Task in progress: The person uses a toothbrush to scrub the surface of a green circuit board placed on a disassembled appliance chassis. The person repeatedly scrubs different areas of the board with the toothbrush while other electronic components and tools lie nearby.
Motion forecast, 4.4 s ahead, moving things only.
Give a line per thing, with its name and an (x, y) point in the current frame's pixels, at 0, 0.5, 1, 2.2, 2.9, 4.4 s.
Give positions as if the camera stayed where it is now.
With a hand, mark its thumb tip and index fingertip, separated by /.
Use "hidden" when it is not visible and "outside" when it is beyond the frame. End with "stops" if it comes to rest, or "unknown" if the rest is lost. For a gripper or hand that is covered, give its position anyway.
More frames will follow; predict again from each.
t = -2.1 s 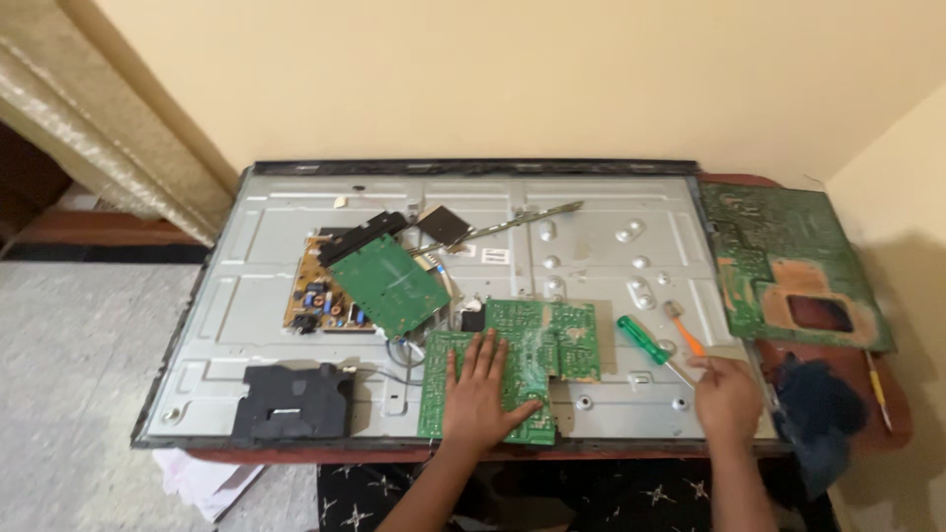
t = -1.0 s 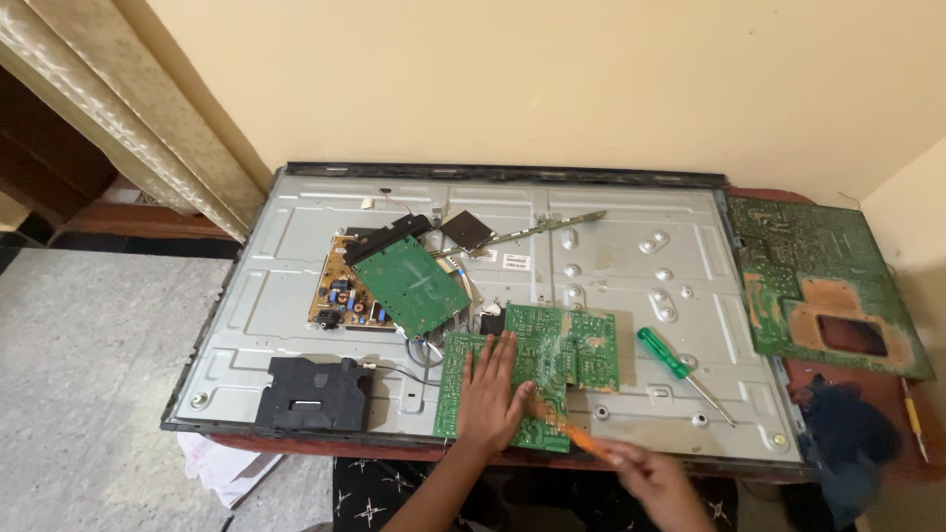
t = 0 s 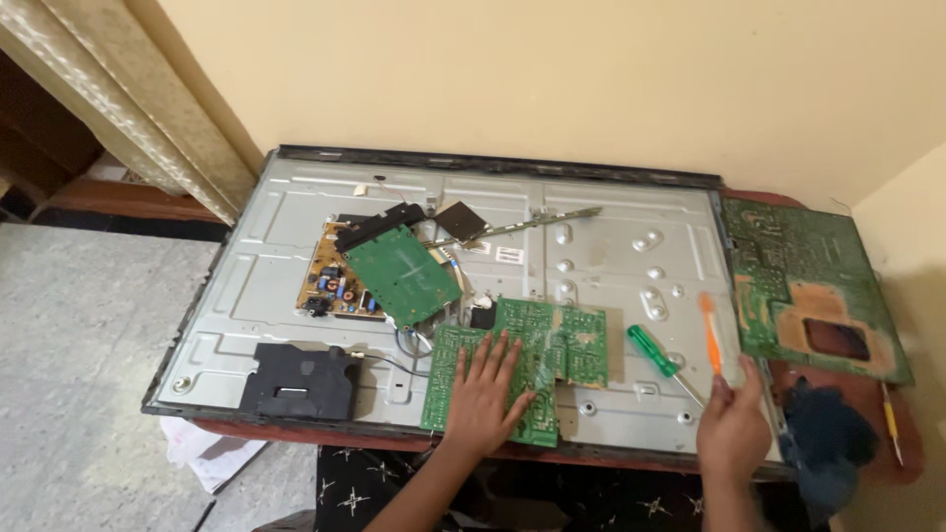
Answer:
orange toothbrush: (712, 341) (697, 361) stops
small red-and-black precision screwdriver: hidden hidden (603, 393) (590, 414) (591, 422) (557, 411)
left hand: (533, 392)/(515, 340) (548, 419)/(516, 349) (552, 425)/(521, 350) (553, 425)/(532, 350) (553, 423)/(532, 350) (545, 423)/(525, 344)
right hand: (719, 391)/(738, 374) (758, 375)/(744, 375) (574, 390)/(572, 372) (566, 401)/(569, 398) (565, 404)/(569, 404) (546, 397)/(548, 394)

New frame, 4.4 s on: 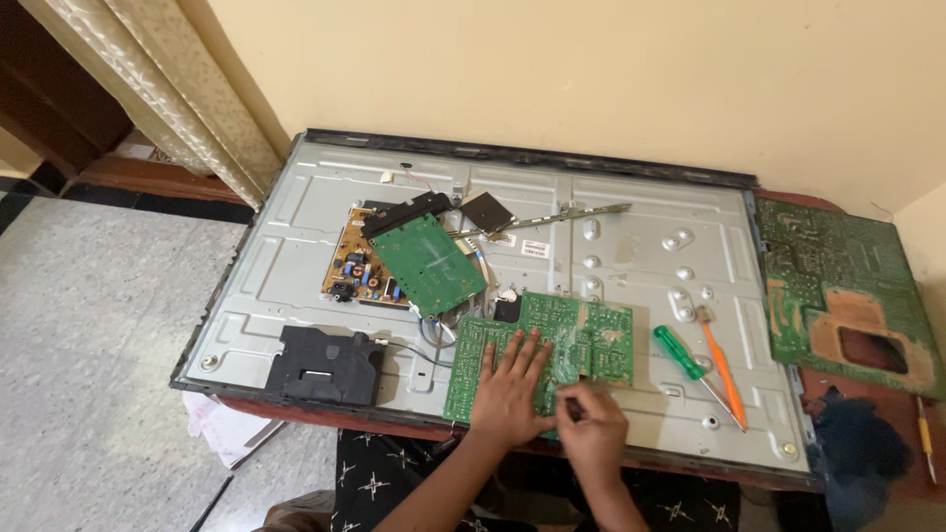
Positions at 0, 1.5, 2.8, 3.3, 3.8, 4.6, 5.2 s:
orange toothbrush: (721, 365) (614, 414) (732, 346) (736, 363) stops
small red-and-black precision screwdriver: (576, 409) (662, 440) (755, 375) (618, 382) (609, 401) (602, 407) (601, 403)
right hand: (565, 395)/(568, 392) (643, 433)/(638, 423) (749, 368)/(755, 362) (595, 380)/(593, 369) (582, 390)/(588, 391) (570, 394)/(577, 393) (570, 394)/(575, 394)

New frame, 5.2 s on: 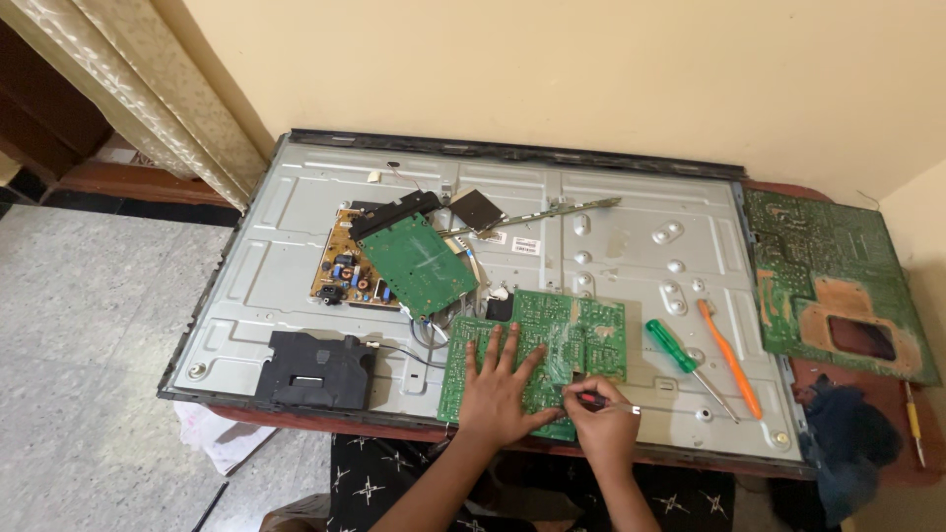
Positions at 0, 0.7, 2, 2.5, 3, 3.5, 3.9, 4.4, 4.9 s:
small red-and-black precision screwdriver: (597, 400) (613, 402) (610, 397) (592, 396) (594, 397) (624, 399) (591, 384) (671, 385) (640, 392)
right hand: (566, 392)/(571, 392) (576, 388)/(581, 389) (579, 391)/(578, 392) (569, 388)/(572, 386) (568, 391)/(569, 392) (599, 387)/(594, 378) (569, 380)/(571, 368) (647, 367)/(643, 363) (611, 375)/(611, 364)

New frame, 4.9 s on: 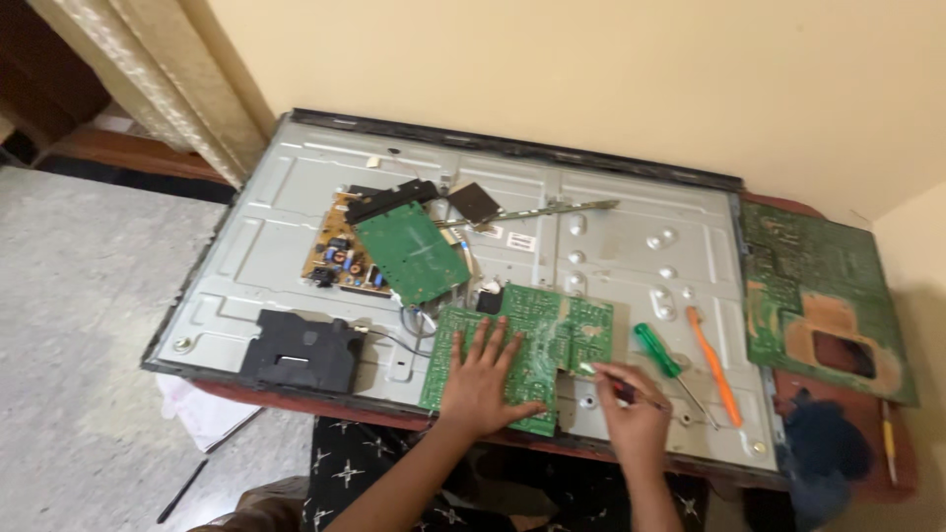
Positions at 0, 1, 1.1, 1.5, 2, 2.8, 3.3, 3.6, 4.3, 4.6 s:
small red-and-black precision screwdriver: (625, 393) (568, 400) (572, 418) (565, 404) (565, 404) (621, 396) (610, 376) (576, 404) (562, 404) (563, 396)
right hand: (598, 375)/(598, 364) (544, 386)/(548, 378) (549, 403)/(555, 384) (539, 388)/(541, 377) (538, 382)/(537, 374) (622, 370)/(610, 376) (578, 372)/(580, 358) (557, 393)/(559, 388) stops

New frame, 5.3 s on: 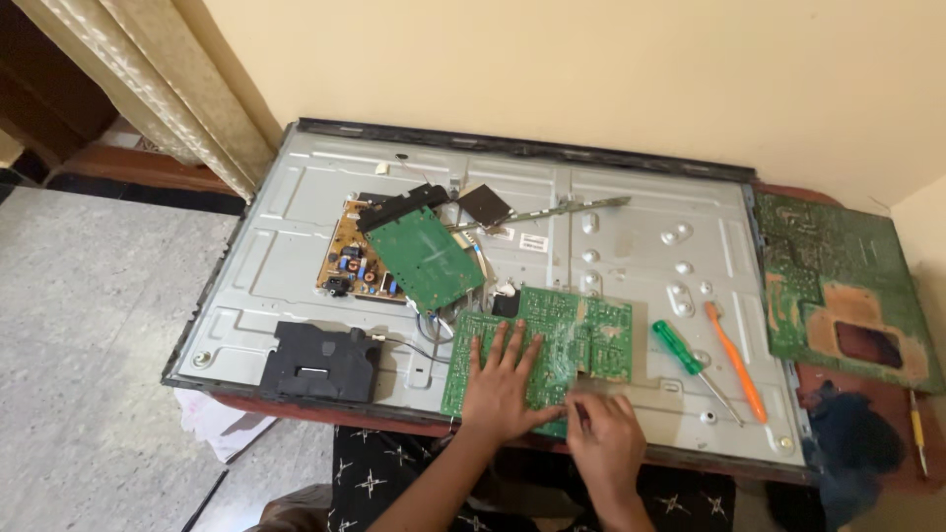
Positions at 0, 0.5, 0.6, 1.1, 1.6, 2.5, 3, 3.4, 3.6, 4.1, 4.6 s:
small red-and-black precision screwdriver: (582, 415) (582, 394) (580, 410) (580, 391) (577, 406) (616, 389) (581, 407) (582, 413) (585, 402) (577, 409) (576, 396)
right hand: (572, 392)/(572, 387) (570, 395)/(574, 389) (571, 398)/(572, 392) (568, 393)/(570, 387) (564, 381)/(565, 376) (586, 373)/(590, 360) (572, 405)/(572, 398) (572, 401)/(572, 392) (573, 405)/(574, 396) (563, 389)/(562, 383) (566, 393)/(566, 385)

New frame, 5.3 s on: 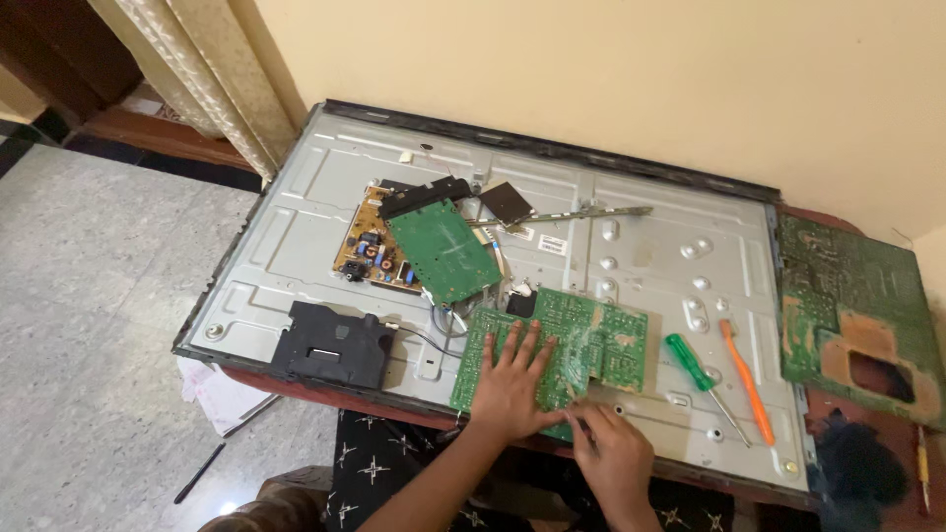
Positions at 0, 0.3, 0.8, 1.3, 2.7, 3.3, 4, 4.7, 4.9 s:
small red-and-black precision screwdriver: (584, 427) (585, 419) (589, 405) (592, 429) (590, 404) (589, 410) (605, 426) (601, 415) (606, 420)
right hand: (569, 406)/(573, 401) (571, 402)/(572, 397) (579, 404)/(580, 397) (576, 406)/(578, 401) (576, 403)/(581, 398) (575, 402)/(578, 397) (588, 414)/(591, 410) stops

